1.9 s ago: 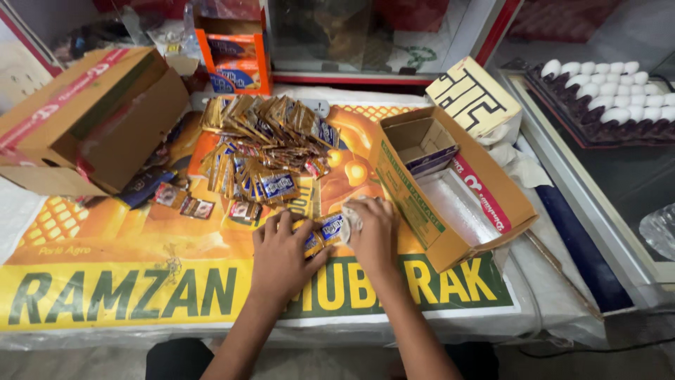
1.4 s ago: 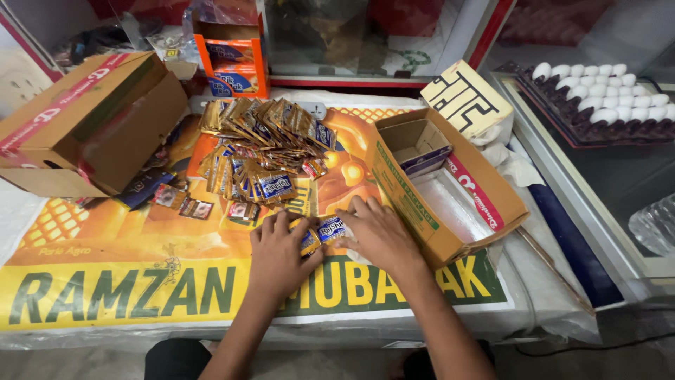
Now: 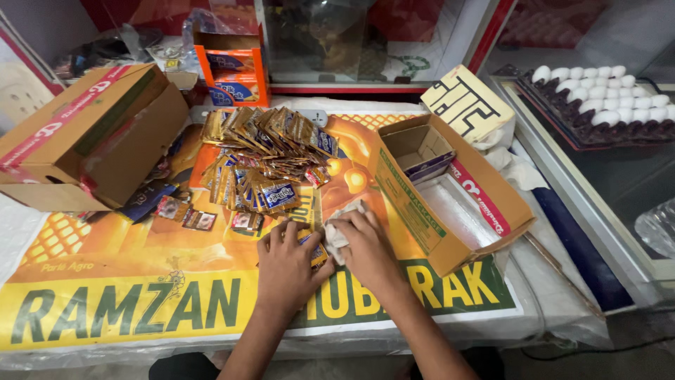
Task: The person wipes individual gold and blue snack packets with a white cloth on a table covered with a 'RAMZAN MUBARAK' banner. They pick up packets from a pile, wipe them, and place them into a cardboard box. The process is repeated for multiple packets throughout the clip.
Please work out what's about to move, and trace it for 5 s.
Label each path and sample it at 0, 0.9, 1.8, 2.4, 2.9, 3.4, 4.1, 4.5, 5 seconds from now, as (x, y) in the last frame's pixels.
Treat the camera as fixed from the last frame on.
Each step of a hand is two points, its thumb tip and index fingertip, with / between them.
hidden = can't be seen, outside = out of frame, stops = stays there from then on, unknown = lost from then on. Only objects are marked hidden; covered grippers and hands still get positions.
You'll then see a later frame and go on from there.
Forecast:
white cloth: (337, 232) (363, 231) (354, 235) (318, 238) (301, 206) (354, 208) (336, 237) (351, 230) (353, 239)
gold and blue snack packet: (345, 235) (342, 234) (318, 231) (296, 246) (308, 252) (317, 261) stops
gold and blue snack packet: (278, 196) (278, 196) (278, 196) (278, 196) (277, 197) (338, 213) (340, 231) (341, 242) (339, 245)
left hand: (332, 262)/(319, 231) (334, 263)/(324, 230) (289, 241)/(279, 208) (301, 245)/(278, 211) (328, 255)/(297, 234) (334, 268)/(305, 223) (334, 271)/(322, 239) stops
right hand: (335, 248)/(332, 223) (359, 232)/(356, 215) (328, 220)/(335, 208) (305, 248)/(312, 240) (298, 218)/(283, 188) (353, 217)/(332, 201) (335, 248)/(335, 215) (350, 239)/(342, 223) (356, 236)/(348, 224)

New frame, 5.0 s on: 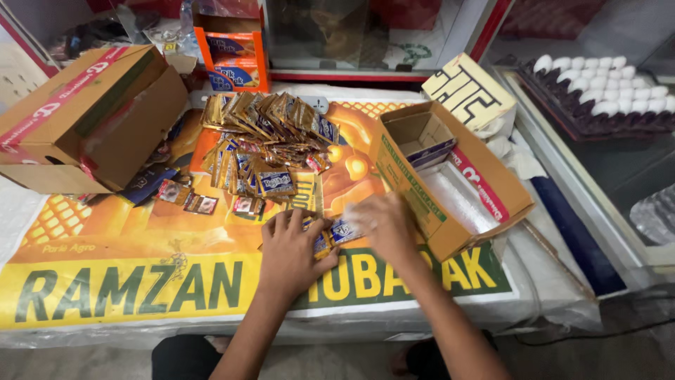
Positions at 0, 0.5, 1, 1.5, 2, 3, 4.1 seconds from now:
white cloth: (355, 224) (345, 233) (348, 235) (360, 233) (363, 204) (351, 232) (339, 228)
gold and blue snack packet: (342, 230) (338, 231) (334, 232) (340, 228) (353, 223) (339, 231) (313, 238)
left hand: (338, 252)/(325, 225) (336, 254)/(324, 225) (339, 253)/(325, 224) (338, 255)/(324, 221) (338, 257)/(327, 211) (339, 256)/(325, 228) (323, 247)/(287, 197)
right hand: (358, 221)/(351, 209) (342, 234)/(341, 224) (339, 251)/(339, 224) (356, 245)/(352, 223) (357, 213)/(353, 196) (355, 238)/(349, 223) (338, 257)/(330, 216)

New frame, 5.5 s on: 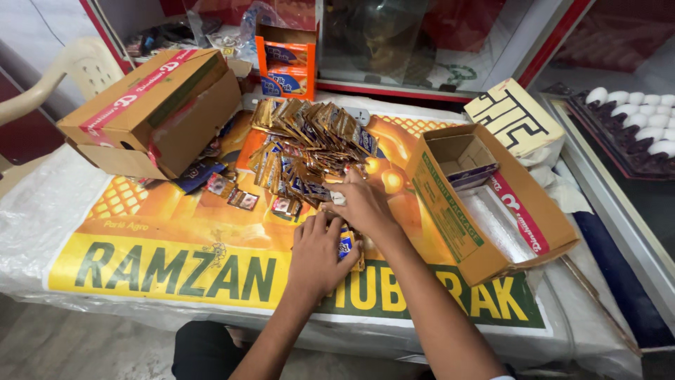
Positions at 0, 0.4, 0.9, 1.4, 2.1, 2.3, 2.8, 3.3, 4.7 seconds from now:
white cloth: (337, 197) (398, 212) (403, 240) (389, 223) (385, 206) (375, 217) (366, 228) (379, 215) (380, 212)
gold and blue snack packet: (317, 192) (374, 204) (381, 237) (381, 236) (377, 226) stops
left hand: (358, 245)/(339, 222) (359, 242)/(342, 203) (362, 246)/(357, 226) (363, 247)/(360, 228) (361, 249)/(362, 228) (360, 248)/(359, 231) (361, 247)/(358, 227) (359, 248)/(356, 229) (366, 249)/(363, 228)
right hand: (325, 208)/(326, 185) (386, 212)/(387, 202) (390, 239)/(389, 215) (381, 228)/(388, 211) (384, 225)/(385, 211) (387, 232)/(381, 214) (382, 236)/(373, 218) (385, 233)/(378, 215) (386, 219)/(376, 203)

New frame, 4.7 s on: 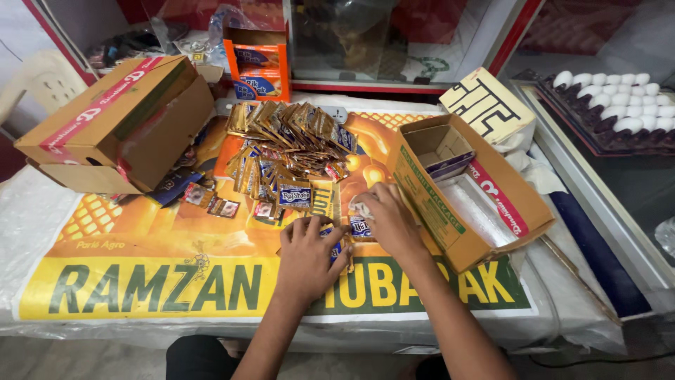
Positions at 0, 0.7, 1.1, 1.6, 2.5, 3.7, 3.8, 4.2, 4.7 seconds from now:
white cloth: (361, 209) (367, 205) (380, 205) (354, 221) (386, 236) (347, 240) (345, 236) (384, 253) (366, 252)
gold and blue snack packet: (360, 226) (359, 224) (363, 225) (351, 236) (366, 229) (322, 230) (320, 236) (337, 243) (321, 240)
left hand: (348, 247)/(344, 227) (345, 248)/(342, 227) (346, 250)/(340, 232) (346, 250)/(341, 231) (348, 249)/(342, 226) (334, 235)/(323, 196) (335, 234)/(326, 198) (332, 230)/(324, 212) (332, 237)/(326, 214)
right hand: (367, 215)/(357, 200) (371, 224)/(365, 210) (379, 226)/(373, 216) (362, 241)/(355, 227) (370, 243)/(375, 217) (329, 240)/(329, 224) (330, 235)/(326, 220) (353, 241)/(364, 229) (340, 242)/(334, 229)

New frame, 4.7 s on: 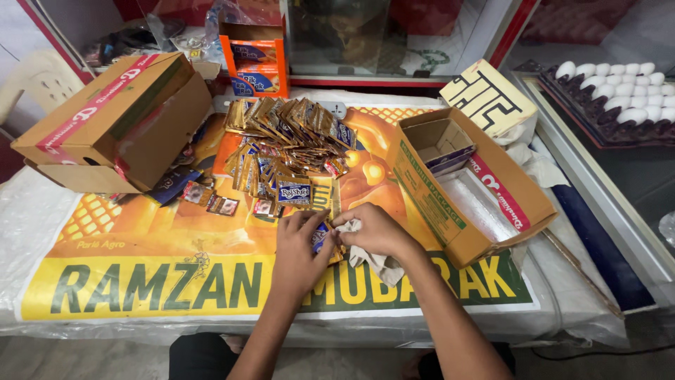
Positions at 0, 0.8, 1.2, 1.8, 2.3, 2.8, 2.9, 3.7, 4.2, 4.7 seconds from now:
white cloth: (366, 249) (307, 193) (323, 190) (375, 234) (354, 223) (360, 233) (366, 227) (355, 244) (365, 237) (365, 235)
gold and blue snack packet: (294, 193) (291, 191) (309, 185) (360, 229) (357, 235) (353, 241) (356, 238) (354, 240) stops
left hand: (332, 235)/(325, 212) (331, 235)/(322, 219) (330, 234)/(321, 218) (336, 239)/(343, 219) (339, 243)/(338, 234) stops
right hand: (340, 239)/(334, 227) (293, 210)/(289, 170) (309, 207)/(305, 166) (369, 245)/(353, 209) (351, 232)/(353, 204) (360, 231)/(356, 220) (360, 228)/(357, 217) (358, 241)/(355, 228) (360, 236)/(358, 224) (365, 248)/(366, 221)

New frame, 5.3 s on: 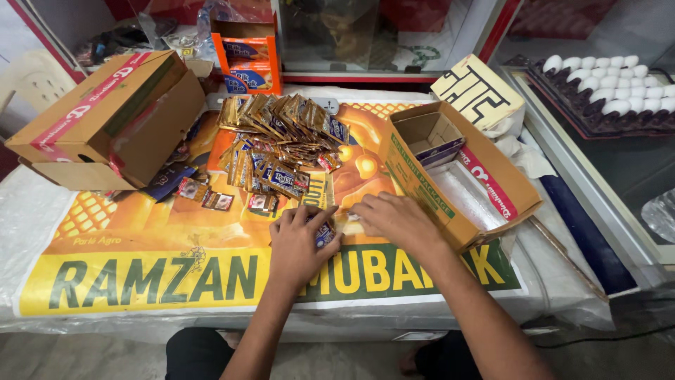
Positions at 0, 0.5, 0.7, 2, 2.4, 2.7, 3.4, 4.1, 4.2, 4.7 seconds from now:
white cloth: (353, 216) (349, 195) (357, 190) (356, 208) (372, 200) (353, 215) (347, 216) (388, 193) (386, 193) (383, 217)
gold and blue snack packet: (352, 223) (357, 215) (357, 215) hidden (366, 208) hidden hidden (355, 210) (354, 209) (355, 199)
left hand: (340, 238)/(336, 210) (340, 238)/(337, 213) (340, 237)/(338, 212) (338, 239)/(333, 224) (338, 236)/(334, 218) (337, 238)/(333, 215) (337, 237)/(328, 220) (338, 238)/(330, 218) (338, 237)/(328, 213) (347, 241)/(310, 193)
right hand: (364, 227)/(356, 210) (353, 204)/(346, 182) (350, 203)/(356, 181) (354, 221)/(350, 204) (374, 206)/(376, 193) (356, 222)/(350, 206) (346, 223)/(347, 209) (378, 207)/(374, 189) (376, 208)/(373, 190) (358, 210)/(366, 201)

